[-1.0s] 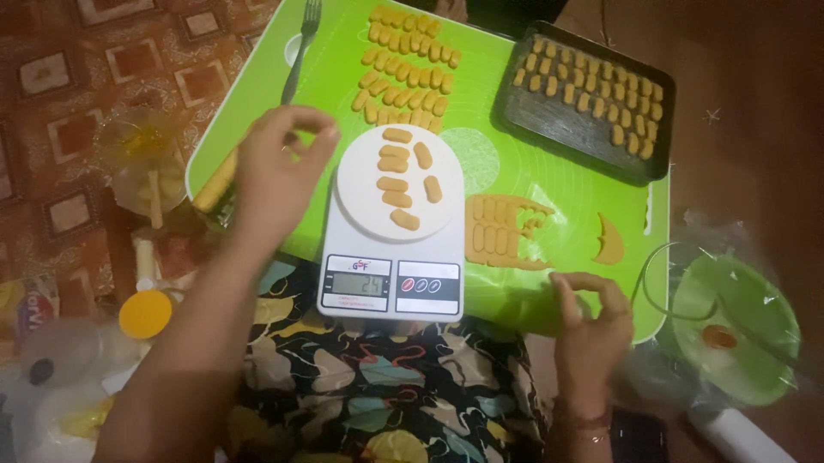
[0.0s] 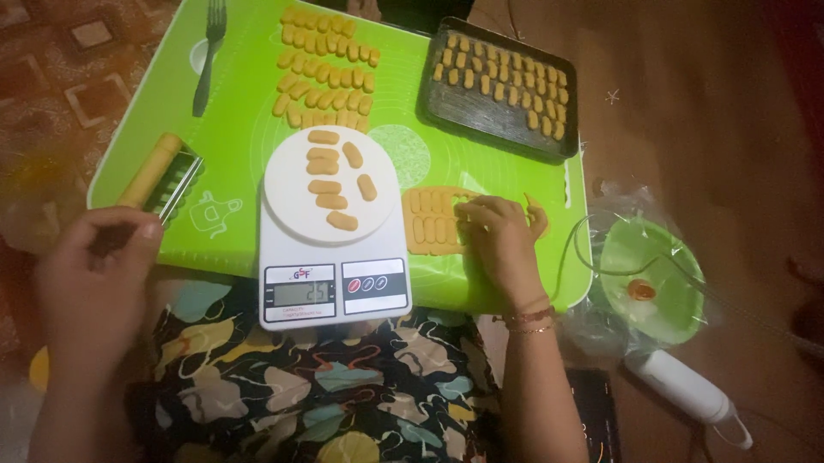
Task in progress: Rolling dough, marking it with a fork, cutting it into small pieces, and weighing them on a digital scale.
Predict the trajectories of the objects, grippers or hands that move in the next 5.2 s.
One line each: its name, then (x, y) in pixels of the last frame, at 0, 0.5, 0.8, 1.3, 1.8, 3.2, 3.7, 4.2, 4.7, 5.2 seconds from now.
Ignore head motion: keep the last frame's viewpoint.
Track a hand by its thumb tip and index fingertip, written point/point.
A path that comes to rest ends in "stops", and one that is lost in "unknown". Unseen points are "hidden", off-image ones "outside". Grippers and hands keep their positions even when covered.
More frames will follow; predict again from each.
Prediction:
white digital kitchen scale: (333, 229) (333, 229) (333, 229) (333, 229) (333, 229) (333, 229) (333, 229) (333, 229) (322, 228) (309, 226)
thin strip of scrap dough: (452, 251) (452, 251) (452, 251) (452, 251) (452, 251) (451, 251) (448, 251) (448, 253) (439, 255) (422, 259)
left hand: (153, 229)/(151, 222) (149, 233)/(148, 225) (150, 233)/(148, 223) (145, 233)/(142, 223) (145, 234)/(143, 224) (151, 238)/(152, 229) (149, 237)/(149, 230) (232, 277)/(212, 273) (254, 281)/(231, 257) (236, 276)/(216, 254)
right hand: (464, 220)/(455, 218) (483, 212)/(477, 217) (493, 210)/(483, 217) (488, 207)/(482, 218) (475, 217)/(472, 219) (456, 261)/(455, 249) (456, 256)/(457, 254) (446, 258)/(458, 252) (439, 260)/(446, 253) (424, 263)/(431, 258)

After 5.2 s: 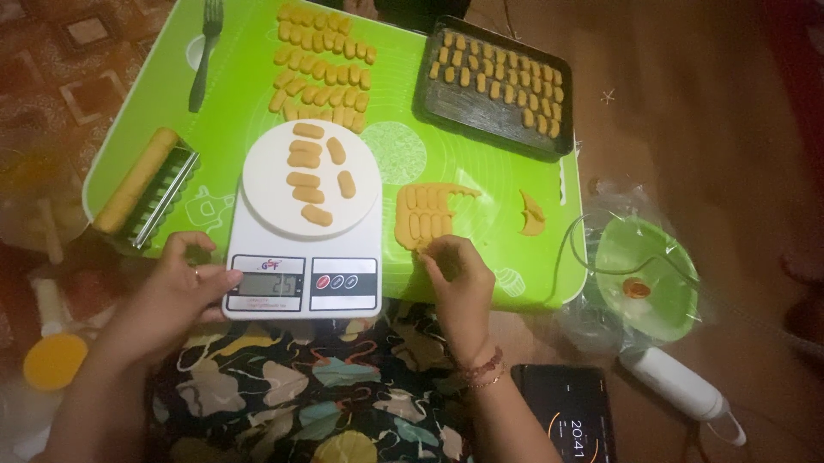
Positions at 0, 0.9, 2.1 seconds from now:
thin strip of scrap dough: (420, 252) (392, 246) hidden
right hand: (422, 257)/(429, 253) (394, 257)/(403, 248) (404, 253)/(397, 217)

